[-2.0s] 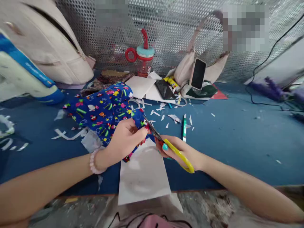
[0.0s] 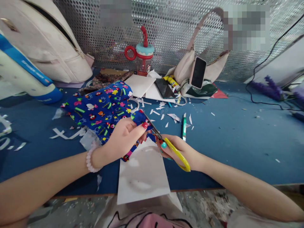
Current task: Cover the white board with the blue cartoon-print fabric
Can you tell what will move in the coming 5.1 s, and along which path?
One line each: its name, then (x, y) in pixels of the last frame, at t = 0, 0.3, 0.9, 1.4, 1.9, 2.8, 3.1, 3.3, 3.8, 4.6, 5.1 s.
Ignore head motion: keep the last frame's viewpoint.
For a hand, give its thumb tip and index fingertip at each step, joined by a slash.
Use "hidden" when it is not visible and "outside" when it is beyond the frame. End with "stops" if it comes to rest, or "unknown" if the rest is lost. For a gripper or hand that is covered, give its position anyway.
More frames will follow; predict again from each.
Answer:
left hand: (147, 126)/(141, 142) (146, 126)/(140, 134) (147, 128)/(139, 135) (146, 128)/(137, 137) (146, 129)/(138, 136) (147, 128)/(142, 138) (147, 129)/(140, 138) (147, 128)/(141, 138) (147, 129)/(138, 139) stops

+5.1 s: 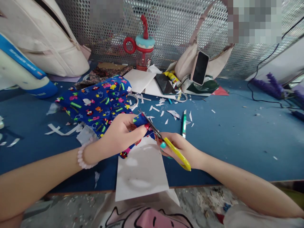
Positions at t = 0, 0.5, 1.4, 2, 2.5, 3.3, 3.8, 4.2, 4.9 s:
left hand: (146, 128)/(136, 137) (146, 126)/(139, 137) (145, 126)/(138, 139) (146, 127)/(137, 140) (146, 128)/(137, 141) (145, 127)/(137, 142) (145, 129)/(136, 143) (146, 126)/(139, 142) (146, 128)/(138, 145)
right hand: (154, 147)/(165, 150) (155, 145)/(164, 151) (159, 145)/(166, 151) (154, 146)/(165, 151) (156, 144)/(164, 151) (158, 145)/(165, 151) (156, 146)/(165, 152) (161, 147)/(164, 153) (157, 146)/(164, 152)

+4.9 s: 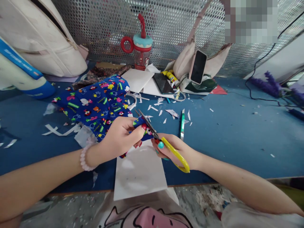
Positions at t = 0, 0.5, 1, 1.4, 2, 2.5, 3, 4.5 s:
yellow and red scissors: (161, 139) (162, 139) (158, 123) (152, 121) (153, 126) (152, 127) stops
small piece of blue cartoon-print fabric: (141, 123) (142, 123) (142, 112) (134, 109) (132, 110) (136, 110) (135, 111) (133, 113)
left hand: (144, 127)/(135, 144) (144, 126)/(138, 145) (142, 114)/(134, 125) (135, 111)/(125, 120) (137, 113)/(132, 123) (138, 113)/(139, 114) (146, 114)/(138, 116) (135, 115)/(132, 123)
right hand: (154, 145)/(161, 152) (156, 143)/(161, 151) (151, 125)/(158, 138) (144, 123)/(151, 136) (148, 129)/(153, 140) (145, 131)/(153, 141) (142, 135)/(153, 140) (145, 134)/(153, 143)

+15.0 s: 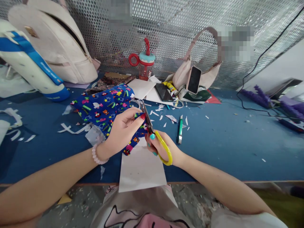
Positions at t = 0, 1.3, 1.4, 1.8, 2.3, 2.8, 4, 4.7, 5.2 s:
yellow and red scissors: (152, 131) (153, 129) (153, 128) (154, 129) (153, 130) (153, 129) (159, 123) (158, 125) (157, 126)
small piece of blue cartoon-print fabric: (140, 117) (142, 117) (142, 116) (141, 114) (140, 115) (140, 116) (137, 110) (138, 112) (138, 113)
left hand: (145, 117)/(146, 121) (147, 117)/(147, 121) (146, 117)/(147, 121) (145, 115)/(146, 118) (145, 115)/(147, 119) (146, 117)/(147, 119) (140, 111)/(140, 114) (142, 115)/(140, 120) (140, 116)/(138, 121)
right hand: (148, 134)/(152, 144) (151, 129)/(153, 143) (151, 128)/(152, 142) (152, 129)/(149, 142) (150, 131)/(153, 143) (150, 130)/(152, 142) (153, 126)/(162, 135) (153, 129)/(163, 137) (151, 132)/(162, 137)

